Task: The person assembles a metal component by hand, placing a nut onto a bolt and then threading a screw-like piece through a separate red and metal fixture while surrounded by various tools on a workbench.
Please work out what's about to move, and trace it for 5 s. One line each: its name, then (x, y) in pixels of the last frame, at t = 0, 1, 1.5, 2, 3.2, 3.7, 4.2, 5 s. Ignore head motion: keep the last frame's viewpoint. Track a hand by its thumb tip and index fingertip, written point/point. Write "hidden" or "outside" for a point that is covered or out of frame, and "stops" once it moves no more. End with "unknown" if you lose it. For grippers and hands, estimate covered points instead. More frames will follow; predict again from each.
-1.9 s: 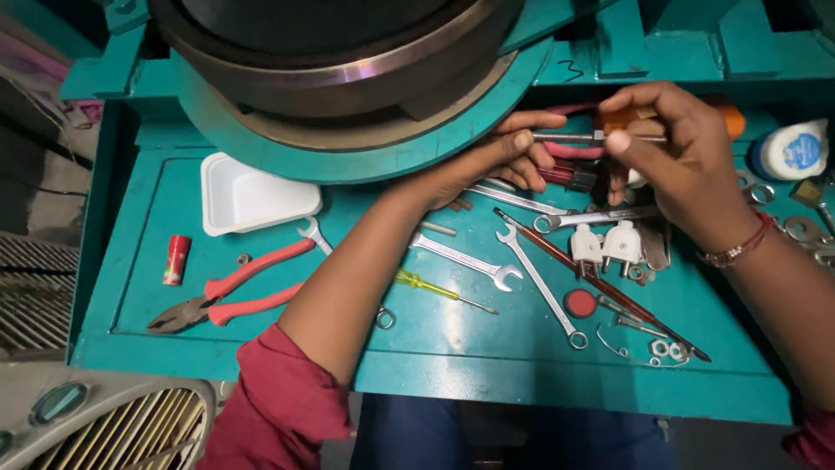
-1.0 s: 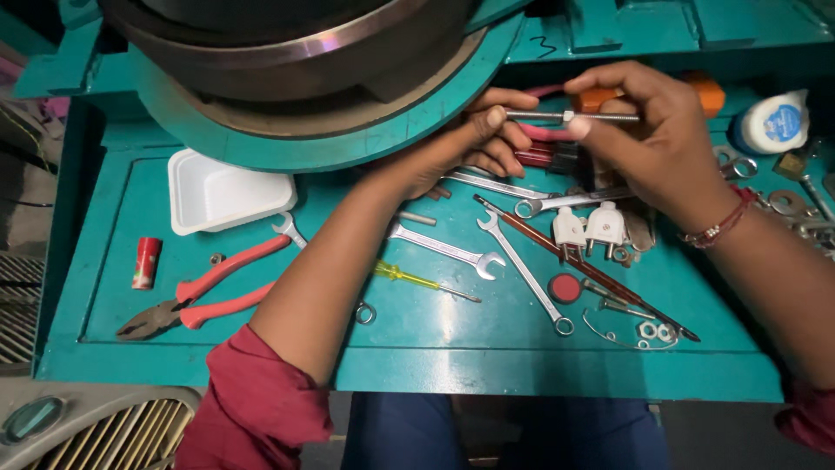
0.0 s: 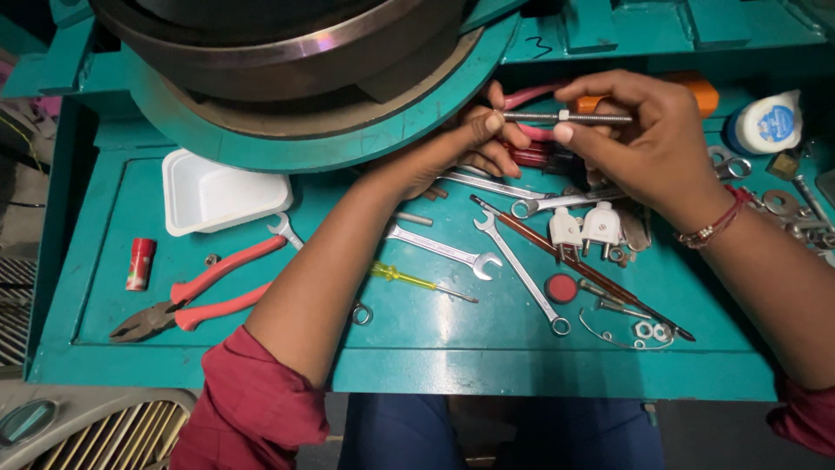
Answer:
long threaded metal bolt: (561, 117) (563, 124) (565, 124) (563, 126) (567, 128) (564, 134) stops
silver hex nut: (564, 116) (568, 122) (567, 124) (565, 124) (562, 127) (559, 134) stops
left hand: (498, 115)/(504, 102) (508, 130)/(504, 119) (509, 127)/(505, 118) (507, 127)/(505, 118) (506, 131)/(505, 121) (507, 141)/(504, 129) stops
right hand: (567, 133)/(566, 103) (571, 123)/(566, 96) (579, 117)/(568, 89) (591, 98)/(567, 95) (567, 146)/(564, 115) (560, 147)/(560, 118) (570, 120)/(568, 130) (570, 144)/(571, 137)

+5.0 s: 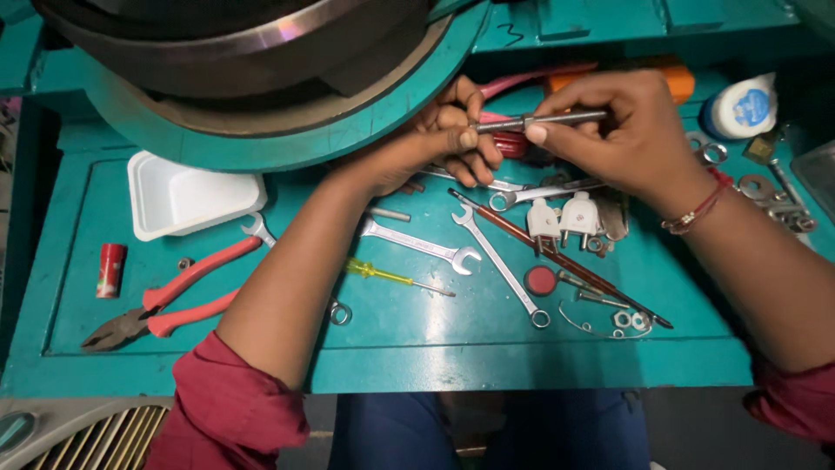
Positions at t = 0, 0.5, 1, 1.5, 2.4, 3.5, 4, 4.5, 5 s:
left hand: (478, 130)/(475, 120) (478, 131)/(473, 120) (476, 132)/(474, 121) (477, 133)/(475, 119) (477, 141)/(473, 119) (477, 154)/(473, 126) (472, 142)/(472, 121) (477, 135)/(477, 122) (473, 128)/(479, 124)
right hand: (544, 132)/(546, 124) (543, 115)/(542, 125) (537, 125)/(538, 123) (547, 109)/(554, 128) (546, 103)/(543, 122) (532, 136)/(537, 125) (534, 139)/(540, 122) (536, 142)/(544, 124) (526, 143)/(540, 129)

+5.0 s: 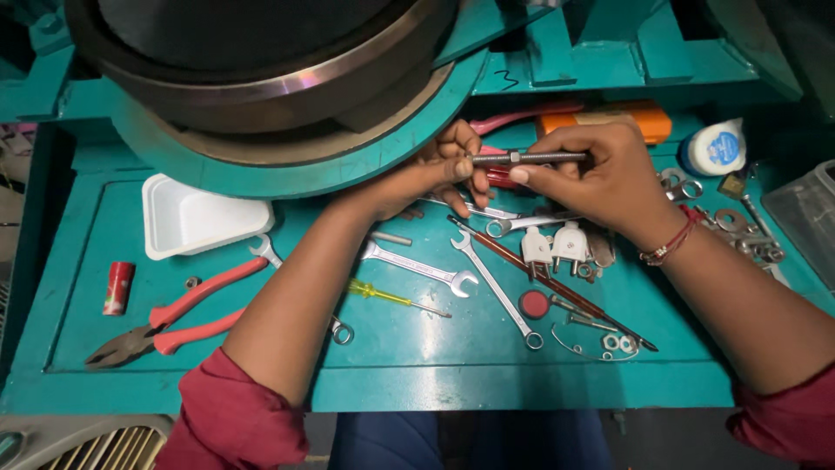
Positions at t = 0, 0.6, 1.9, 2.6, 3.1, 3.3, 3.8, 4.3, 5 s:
right hand: (520, 176)/(533, 164) (531, 150)/(535, 167) (520, 166)/(534, 165) (528, 156)/(536, 164) (537, 149)/(543, 167) (522, 178)/(537, 165) (519, 174)/(538, 165) (523, 159)/(535, 164) (517, 181)/(533, 166)

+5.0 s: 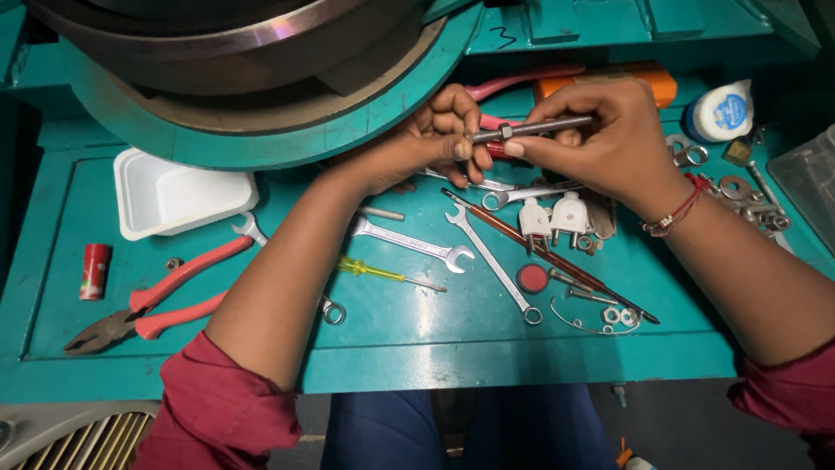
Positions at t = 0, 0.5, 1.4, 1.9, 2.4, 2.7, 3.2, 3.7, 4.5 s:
left hand: (474, 143)/(474, 129) (471, 137)/(480, 116) (475, 145)/(484, 118) (473, 145)/(474, 125) (473, 151)/(473, 129) (475, 151)/(474, 131) (471, 149)/(471, 130) (471, 150)/(475, 129) (473, 162)/(474, 138)
right hand: (517, 148)/(533, 132) (516, 142)/(536, 128) (515, 149)/(534, 135) (524, 122)/(541, 135) (527, 123)/(539, 134) (511, 150)/(532, 132) (509, 152)/(530, 133) (507, 149)/(526, 124) (511, 166)/(529, 132)

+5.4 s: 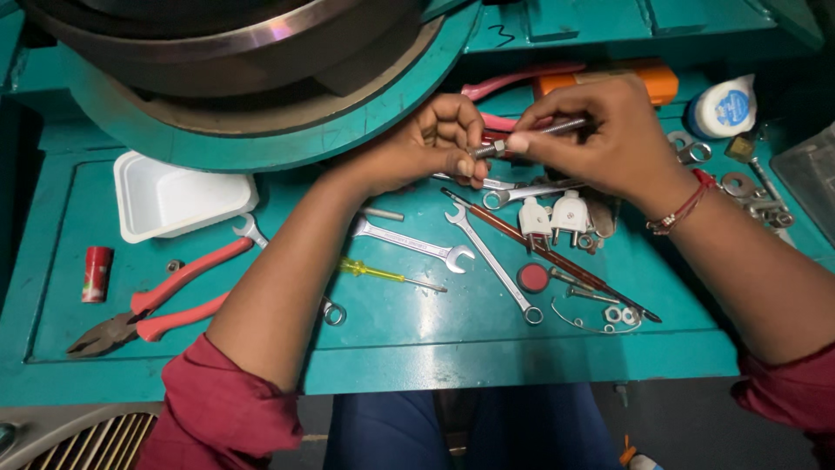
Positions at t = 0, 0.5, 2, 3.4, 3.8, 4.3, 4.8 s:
long threaded metal bolt: (526, 140) (525, 136) (525, 133) (510, 133) (499, 136) (505, 134) (508, 132)
silver hex nut: (500, 148) (500, 143) (507, 130) (503, 133) stops
left hand: (474, 164)/(478, 142) (475, 158)/(476, 136) (478, 122)/(483, 136) (478, 139)/(483, 134) (479, 142)/(486, 135) (475, 132)/(485, 131) (474, 136)/(485, 132)
right hand: (515, 147)/(529, 132) (516, 132)/(530, 126) (506, 151)/(512, 116) (508, 147)/(518, 125) (513, 137)/(507, 113) (519, 138)/(511, 83) (509, 151)/(508, 98)

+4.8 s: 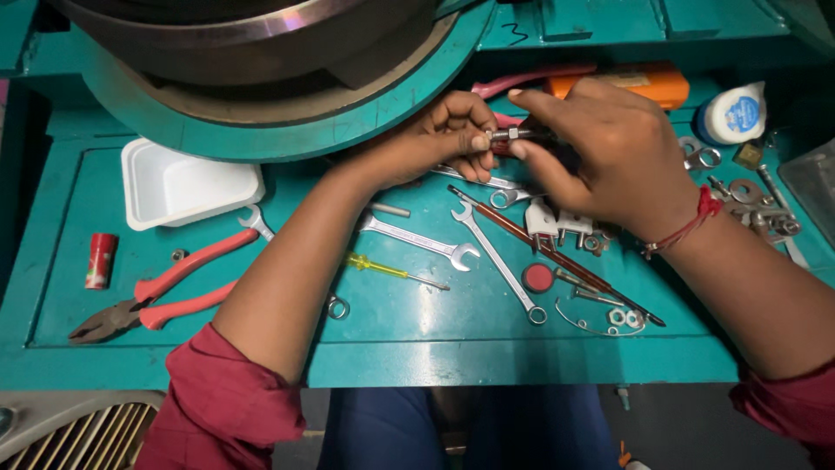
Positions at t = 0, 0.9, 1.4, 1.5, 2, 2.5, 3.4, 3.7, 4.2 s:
left hand: (485, 135)/(495, 132) (487, 134)/(497, 134) (491, 134)/(498, 134) (490, 133)/(499, 134) (490, 134)/(498, 137) (492, 138)/(497, 138) (493, 144)/(502, 135) (491, 137)/(501, 131) (493, 140)/(511, 124)
right hand: (522, 151)/(522, 99) (510, 158)/(521, 100) (513, 159)/(522, 101) (512, 155)/(522, 103) (528, 136)/(526, 109) (527, 136)/(524, 114) (518, 149)/(530, 78) (518, 135)/(529, 68) (521, 146)/(528, 79)

